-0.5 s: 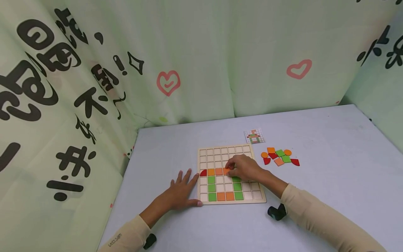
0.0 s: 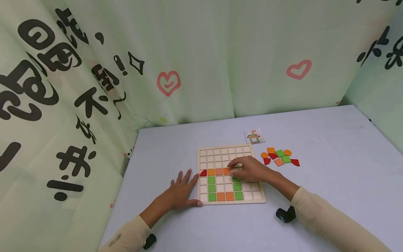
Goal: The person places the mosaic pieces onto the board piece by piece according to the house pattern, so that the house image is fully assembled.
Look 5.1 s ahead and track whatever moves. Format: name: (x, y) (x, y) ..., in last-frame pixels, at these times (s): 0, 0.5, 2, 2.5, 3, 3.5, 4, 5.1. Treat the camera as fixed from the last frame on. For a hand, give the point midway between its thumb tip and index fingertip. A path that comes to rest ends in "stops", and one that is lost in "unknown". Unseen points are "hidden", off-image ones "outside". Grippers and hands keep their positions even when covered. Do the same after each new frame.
orange square tile: (278, 162) hidden (278, 161) (277, 162) (272, 164) (266, 164) (260, 165) (247, 166)
right hand: (234, 171) (256, 166) (281, 161) (278, 162) (274, 164) (271, 163) (265, 165) (252, 166)

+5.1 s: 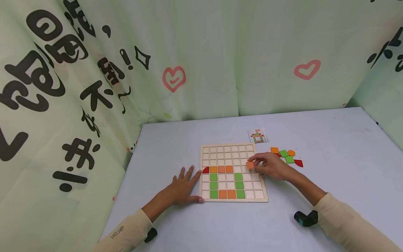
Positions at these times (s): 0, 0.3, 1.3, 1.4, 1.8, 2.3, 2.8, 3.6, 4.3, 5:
orange square tile: (250, 165) (245, 167) (237, 168) stops
right hand: (255, 165) (250, 167) (241, 168) (241, 168) (241, 168) (242, 168) (245, 167) (280, 157) (279, 156) (277, 157)

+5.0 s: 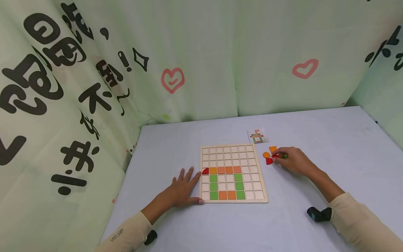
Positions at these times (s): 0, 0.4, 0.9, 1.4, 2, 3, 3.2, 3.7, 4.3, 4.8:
red quarter-circle tile: (275, 156) (269, 158) (262, 161) (256, 165) (246, 168) stops
right hand: (276, 157) (272, 159) (266, 161) (258, 165) (250, 168) (248, 169) (248, 169) (248, 169) (271, 163) (298, 158)

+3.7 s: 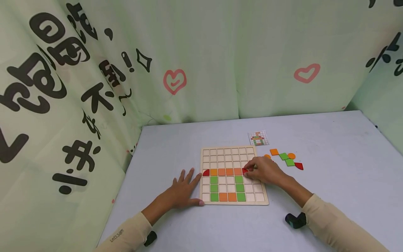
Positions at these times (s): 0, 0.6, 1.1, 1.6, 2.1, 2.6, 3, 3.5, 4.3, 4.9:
red quarter-circle tile: (299, 166) (299, 166) (299, 166) (298, 165) (299, 166) (297, 163) (285, 165) (270, 162) (237, 161) (222, 163)
right hand: (248, 171) (271, 166) (299, 161) (300, 164) (299, 166) (297, 165) (287, 164) (273, 162) (241, 161) (226, 163)

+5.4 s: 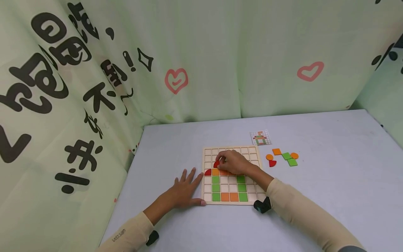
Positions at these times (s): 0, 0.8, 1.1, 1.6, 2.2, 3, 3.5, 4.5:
right hand: (222, 164) (221, 164) (222, 164) (226, 164) (262, 161) (296, 161) (296, 162) (290, 162)

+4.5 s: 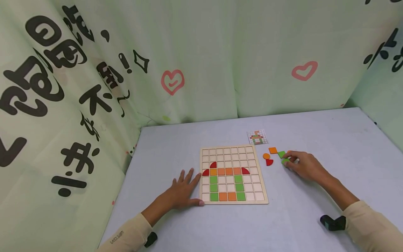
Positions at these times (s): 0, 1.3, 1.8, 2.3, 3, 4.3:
green square tile: (285, 161) (270, 163) (269, 163) (265, 163) (247, 163) (220, 165)
right hand: (287, 160) (274, 162) (273, 163) (269, 162) (252, 162) (225, 164)

